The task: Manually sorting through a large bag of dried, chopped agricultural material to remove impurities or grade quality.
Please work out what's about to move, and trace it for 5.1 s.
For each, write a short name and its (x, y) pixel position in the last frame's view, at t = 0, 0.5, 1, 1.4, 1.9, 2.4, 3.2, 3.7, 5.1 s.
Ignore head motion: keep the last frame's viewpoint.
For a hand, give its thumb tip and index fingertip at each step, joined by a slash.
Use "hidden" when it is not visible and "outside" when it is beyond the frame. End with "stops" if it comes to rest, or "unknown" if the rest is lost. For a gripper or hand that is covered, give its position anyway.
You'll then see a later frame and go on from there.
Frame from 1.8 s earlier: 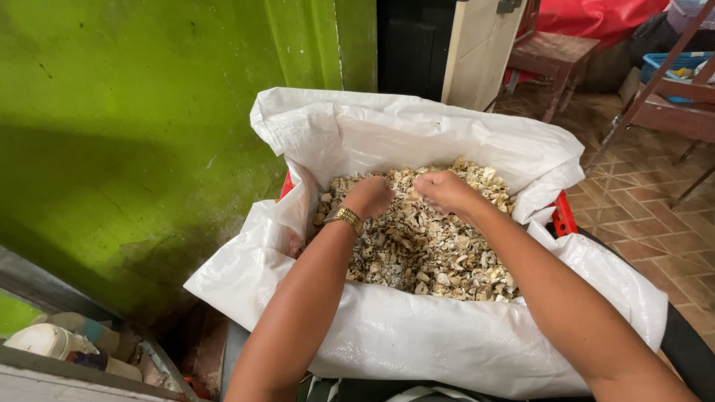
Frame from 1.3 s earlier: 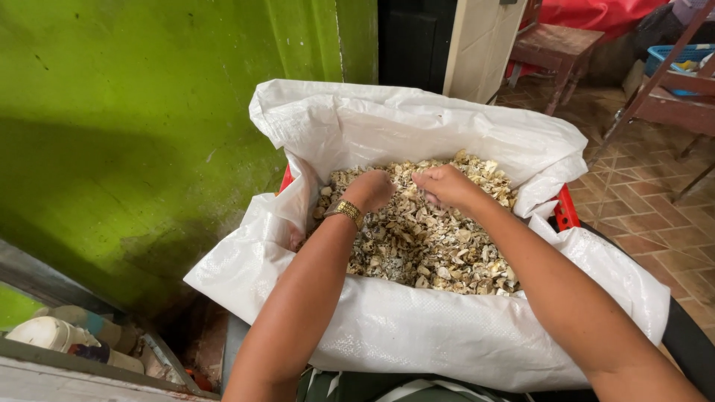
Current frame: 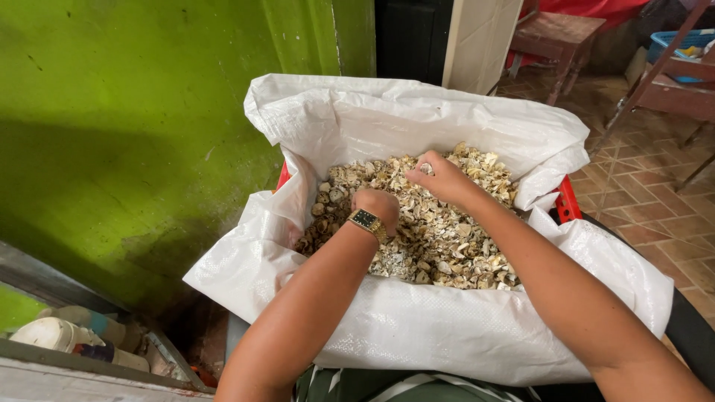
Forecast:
left hand: (389, 231)/(379, 224) (383, 230)/(380, 227) (383, 241)/(381, 227) (386, 241)/(384, 223) (388, 242)/(386, 222) (389, 241)/(388, 219) (367, 238)/(370, 226) (365, 231)/(367, 223) (405, 170)/(395, 175)
right hand: (406, 168)/(414, 171) (420, 161)/(419, 179) (424, 164)/(418, 170) (423, 179)/(408, 174) (424, 161)/(415, 171) (415, 169)/(420, 183) (418, 186)/(401, 171) (417, 192)/(406, 167) (406, 180)/(396, 175)

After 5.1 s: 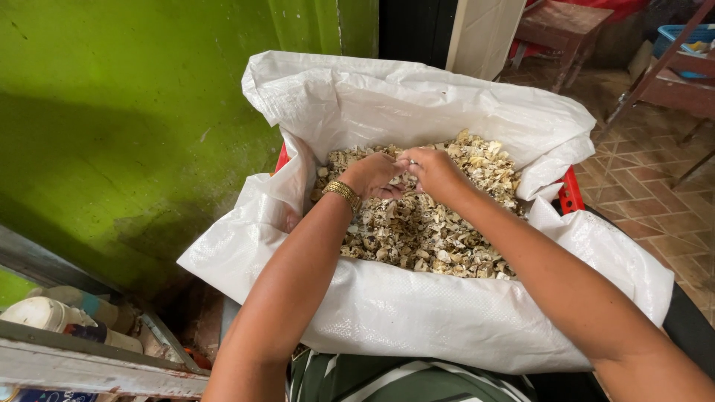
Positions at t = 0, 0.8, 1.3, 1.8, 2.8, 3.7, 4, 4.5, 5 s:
small clump of dried beige chips: (407, 165) (404, 157) (411, 156) (413, 155) (409, 152) (408, 147) (408, 146) (421, 157) (414, 156)
left hand: (410, 160)/(398, 165) (412, 160)/(406, 162) (409, 144)/(416, 163) (406, 147)/(408, 149) (406, 153)/(409, 152) (411, 141)/(401, 148) (409, 146)/(408, 150) (409, 160)/(405, 162) (404, 179)/(406, 167)
right hand: (411, 170)/(400, 165) (415, 159)/(410, 153) (408, 165)/(415, 163) (404, 161)/(411, 160) (416, 155)/(407, 154) (407, 158)/(402, 157) (404, 158)/(402, 154) (424, 150)/(419, 151) (429, 160)/(416, 156)

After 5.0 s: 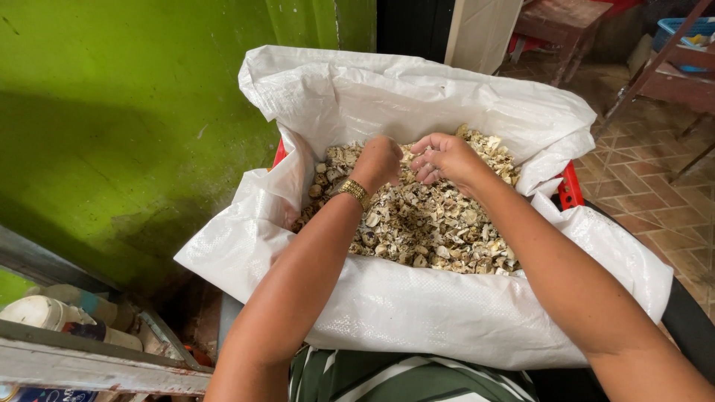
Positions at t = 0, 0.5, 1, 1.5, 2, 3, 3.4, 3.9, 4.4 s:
left hand: (402, 175)/(403, 163) (399, 161)/(403, 159) (413, 157)/(402, 163) (428, 168)/(423, 153) (384, 138)/(391, 143) (409, 149)/(403, 160) (398, 157)/(401, 159) (393, 176)/(399, 171) (392, 135)/(385, 149)
right hand: (427, 156)/(414, 152) (424, 156)/(415, 156) (423, 148)/(412, 154) (434, 125)/(415, 142) (405, 203)/(390, 183) (403, 154)/(421, 133) (424, 151)/(427, 131) (430, 167)/(411, 162) (414, 152)/(425, 162)

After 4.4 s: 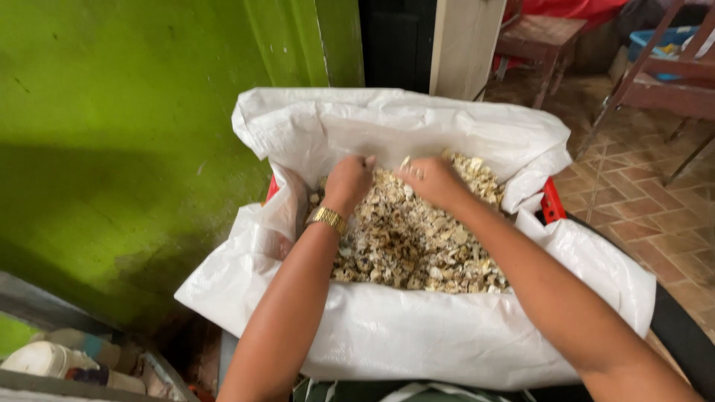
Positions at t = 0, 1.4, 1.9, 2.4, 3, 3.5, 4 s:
left hand: (376, 163)/(371, 177) (396, 171)/(390, 172) (404, 158)/(404, 159) (395, 161)/(403, 166) (401, 170)/(399, 172) (397, 161)/(398, 175) (405, 171)/(411, 168)
right hand: (398, 178)/(410, 187) (385, 167)/(387, 168) (407, 155)/(402, 154) (403, 160)/(404, 163) (404, 161)/(400, 170) (400, 163)/(396, 163) (406, 157)/(400, 167)

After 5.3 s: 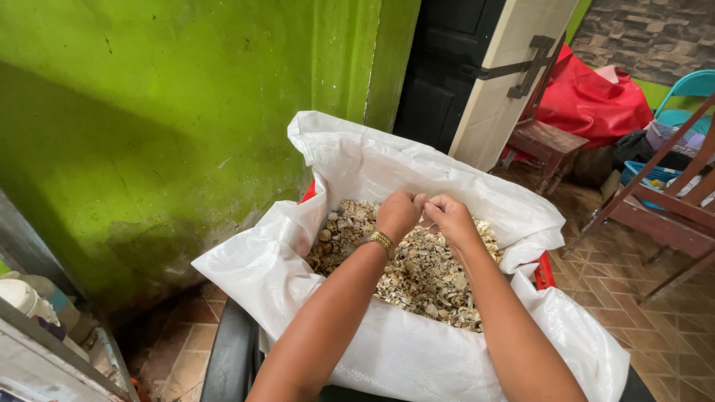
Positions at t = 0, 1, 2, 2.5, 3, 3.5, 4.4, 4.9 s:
large handful of dried beige chips: hidden (407, 257) (421, 200) (434, 204) (424, 199) (433, 204) (423, 198) (422, 202)
left hand: (428, 200)/(427, 212) (404, 254)/(395, 252) (413, 210)/(411, 210) (438, 198)/(422, 203) (421, 202)/(419, 206) (435, 192)/(424, 209) (427, 198)/(420, 209) (422, 199)/(419, 211)
right hand: (424, 204)/(423, 207) (410, 269)/(405, 251) (409, 209)/(426, 188) (436, 216)/(430, 202) (437, 190)/(434, 190) (446, 195)/(440, 192) (415, 194)/(420, 188) (421, 211)/(421, 202)

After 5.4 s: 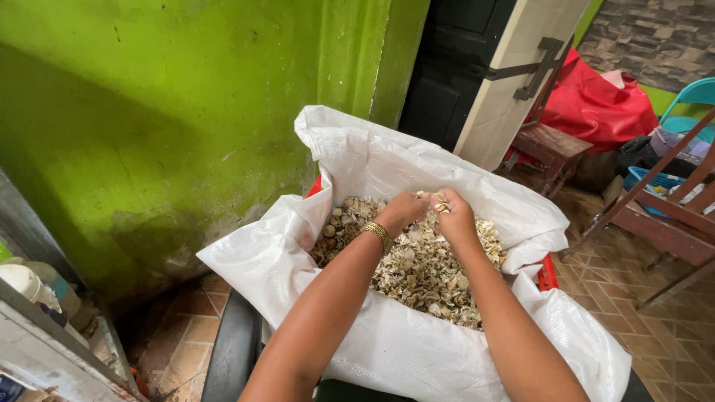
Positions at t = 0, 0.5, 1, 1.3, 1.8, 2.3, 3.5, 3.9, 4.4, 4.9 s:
left hand: (429, 196)/(427, 212) (431, 204)/(427, 202) (416, 200)/(411, 201) (418, 198)/(416, 200) (421, 195)/(418, 202) (423, 195)/(418, 203) (435, 197)/(431, 205) (437, 195)/(426, 200) (418, 201)/(404, 198) (385, 219)/(372, 206)
right hand: (432, 197)/(431, 200) (443, 196)/(439, 191) (440, 217)/(430, 202) (443, 214)/(436, 195) (436, 203)/(440, 192) (434, 205)/(427, 193) (436, 200)/(433, 191) (435, 196)/(431, 191) (411, 228)/(408, 219) (378, 294)/(363, 280)

